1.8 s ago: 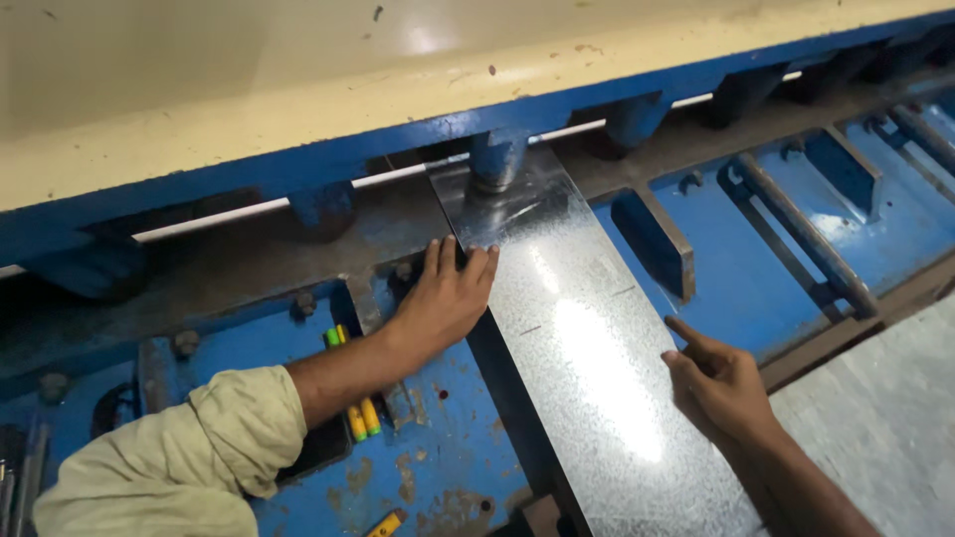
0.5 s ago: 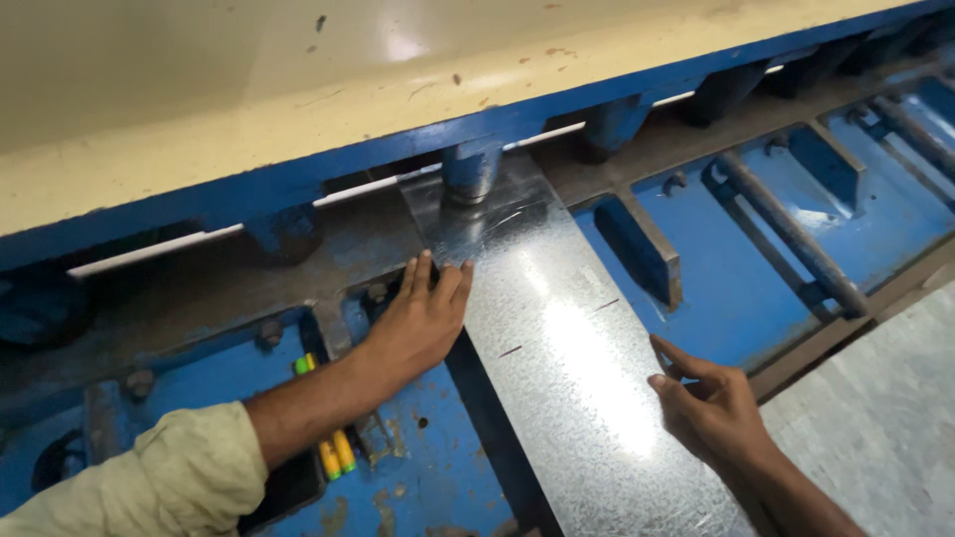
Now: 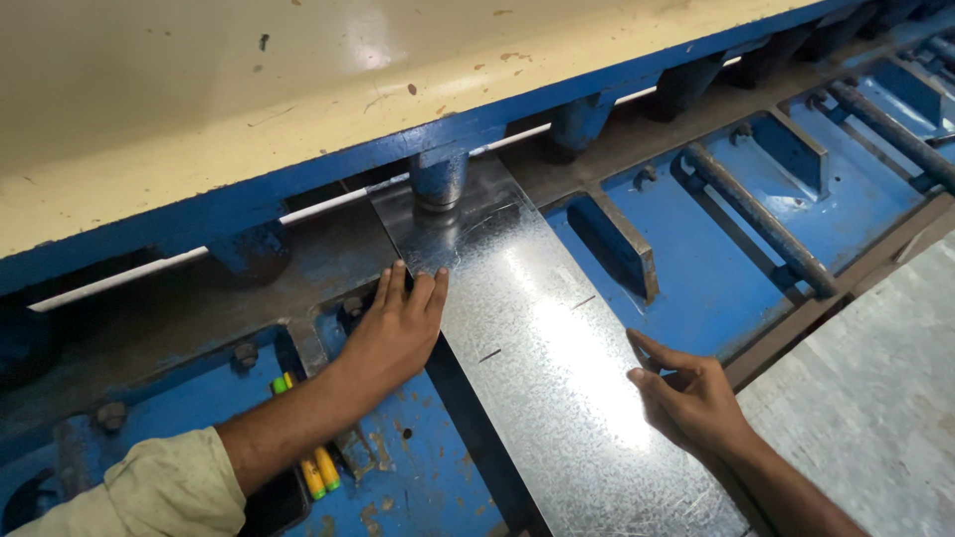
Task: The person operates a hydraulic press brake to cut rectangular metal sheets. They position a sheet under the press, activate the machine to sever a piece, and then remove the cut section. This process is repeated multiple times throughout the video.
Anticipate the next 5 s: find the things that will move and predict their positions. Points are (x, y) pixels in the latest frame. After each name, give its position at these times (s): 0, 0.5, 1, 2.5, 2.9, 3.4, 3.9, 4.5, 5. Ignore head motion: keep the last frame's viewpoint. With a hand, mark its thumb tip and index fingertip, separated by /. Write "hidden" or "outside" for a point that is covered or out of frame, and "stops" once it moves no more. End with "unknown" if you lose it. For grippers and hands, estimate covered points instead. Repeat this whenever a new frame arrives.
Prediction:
galvanized metal sheet with marker lines: (545, 365) (546, 362) (546, 359) (548, 350) stops

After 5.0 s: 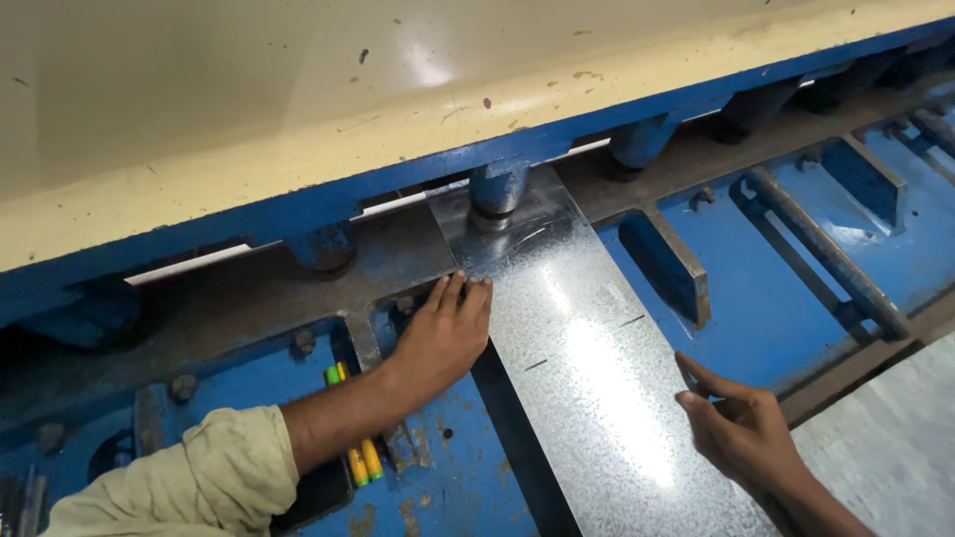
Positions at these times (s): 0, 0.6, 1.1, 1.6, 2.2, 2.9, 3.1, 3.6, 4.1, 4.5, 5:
left hand: (475, 318)/(483, 279) (470, 321)/(482, 281) (478, 321)/(485, 292) (480, 329)/(488, 305) (511, 368)/(489, 282) (515, 371)/(484, 279) (513, 372)/(477, 279) (513, 372)/(478, 278) (511, 377)/(477, 280) (506, 371)/(472, 278) (507, 370)/(474, 276)
right hand: (681, 394)/(680, 363) (675, 396)/(672, 359) (675, 401)/(678, 354) (608, 224)/(628, 182) (675, 376)/(678, 341) (693, 395)/(682, 355) stops

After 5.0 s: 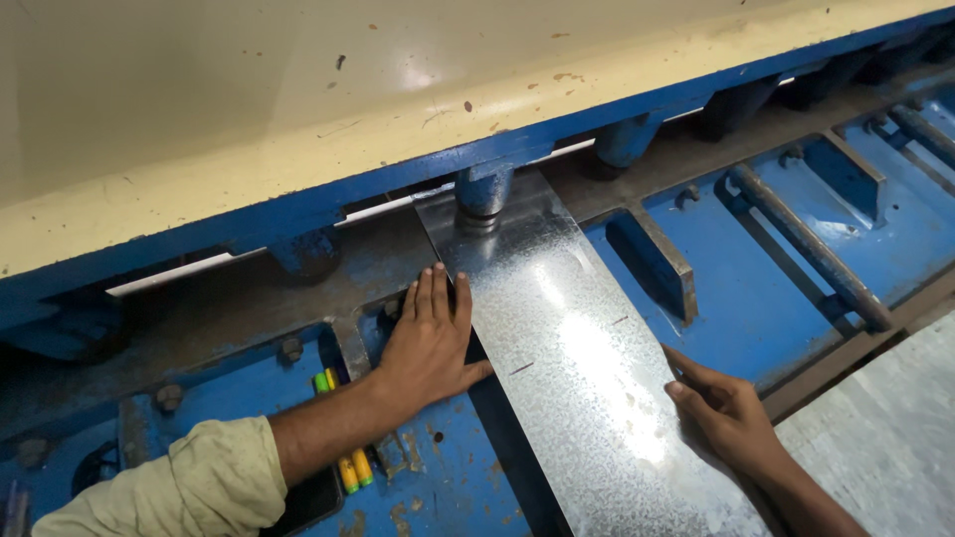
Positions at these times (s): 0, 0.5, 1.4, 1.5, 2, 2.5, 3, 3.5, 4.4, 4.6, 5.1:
galvanized metal sheet with marker lines: (579, 370) (577, 369) (572, 364) (572, 353) (533, 296) (516, 274) stops
left hand: (492, 367)/(457, 276) (492, 367)/(455, 277) (488, 360)/(460, 274) (485, 359)/(466, 273) (481, 354)/(469, 280) (466, 340)/(466, 276) (460, 330)/(462, 275) (456, 327)/(458, 274) (462, 333)/(456, 275) stops
right hand: (671, 389)/(665, 351) (668, 388)/(662, 352) (655, 367)/(666, 316) (642, 342)/(652, 291) (657, 429)/(632, 329) (617, 351)/(605, 301) (626, 342)/(613, 304) stops

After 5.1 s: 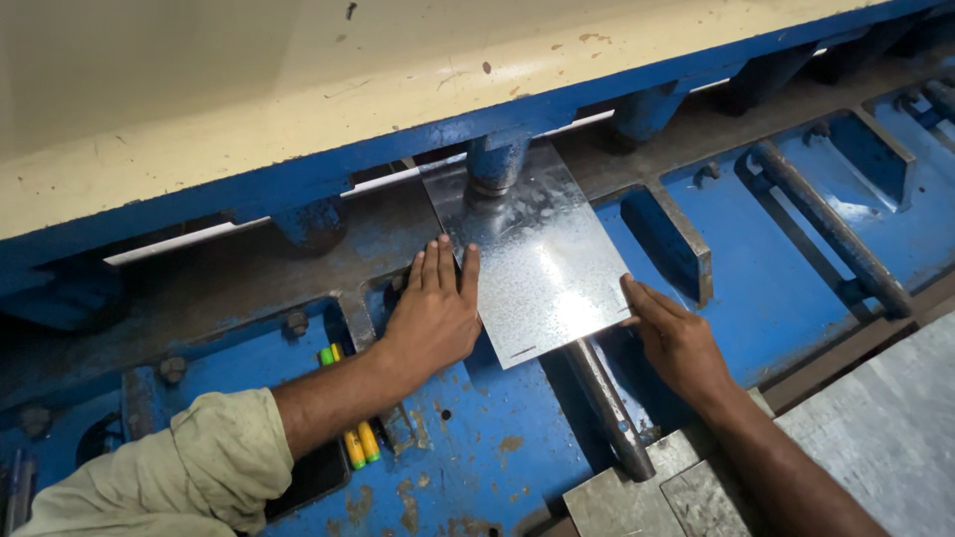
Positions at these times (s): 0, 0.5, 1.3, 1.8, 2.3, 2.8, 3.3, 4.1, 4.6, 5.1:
galvanized metal sheet with marker lines: (522, 246) (525, 248) (525, 248) (526, 247) (527, 245) (524, 245) (526, 246) (528, 248) (513, 243) (588, 240)
left hand: (471, 309)/(468, 246) (471, 306)/(469, 244) (475, 310)/(470, 245) (478, 309)/(470, 245) (478, 309)/(471, 244) (479, 311)/(468, 244) (477, 310)/(470, 246) (476, 308)/(472, 247) (515, 370)/(502, 290) (444, 286)/(457, 253)
right hand: (637, 317)/(623, 280) (635, 316)/(624, 278) (638, 313)/(622, 278) (641, 311)/(626, 274) (645, 312)/(628, 274) (641, 314)/(626, 274) (643, 314)/(629, 276) (644, 318)/(630, 276) (614, 326)/(615, 274) (640, 332)/(638, 286)

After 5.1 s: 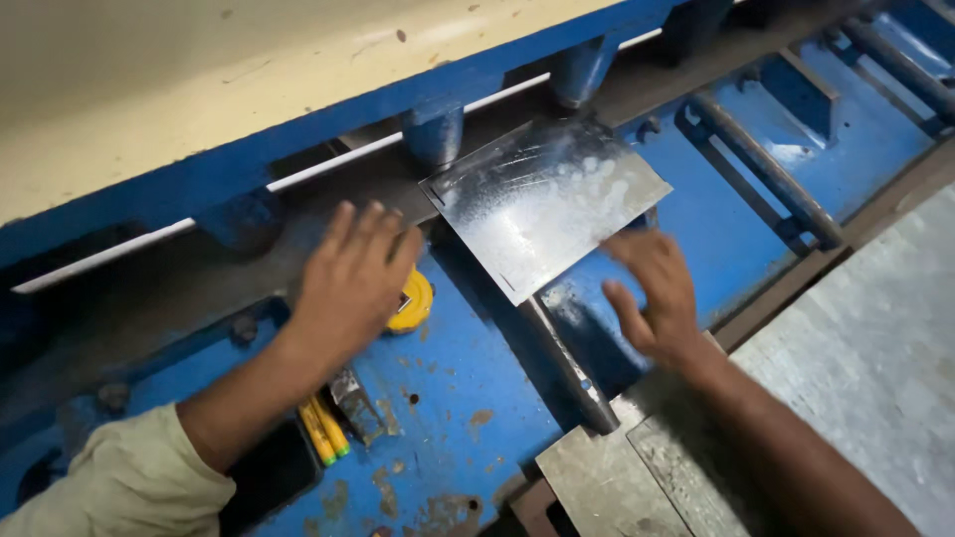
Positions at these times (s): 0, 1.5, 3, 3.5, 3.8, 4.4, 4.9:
galvanized metal sheet with marker lines: (543, 200) (484, 232) (474, 205) stops
left hand: (396, 259)/(406, 223) (415, 257)/(421, 234) (396, 248)/(400, 206) (396, 249)/(401, 207) (398, 250)/(402, 208) (408, 249)/(400, 211) (392, 241)/(395, 202)
right hand: (600, 290)/(596, 244) (560, 321)/(566, 240) (565, 279)/(573, 218) (558, 284)/(573, 222) stops

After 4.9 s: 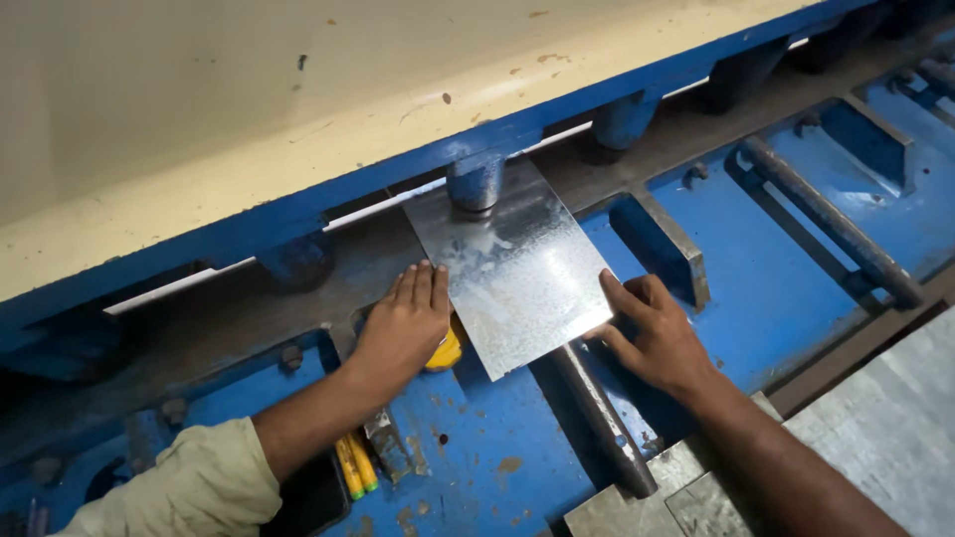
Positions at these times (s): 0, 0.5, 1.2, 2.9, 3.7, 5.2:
long galvanized metal sheet with marker lines: hidden hidden hidden outside outside (650, 407)
left hand: (433, 303)/(435, 267) (428, 302)/(435, 267) (476, 326)/(439, 264) (615, 404)/(636, 367) outside (525, 173)/(507, 142)
right hand: (592, 337)/(603, 274) (594, 337)/(603, 278) (602, 334)/(596, 280) outside outside outside

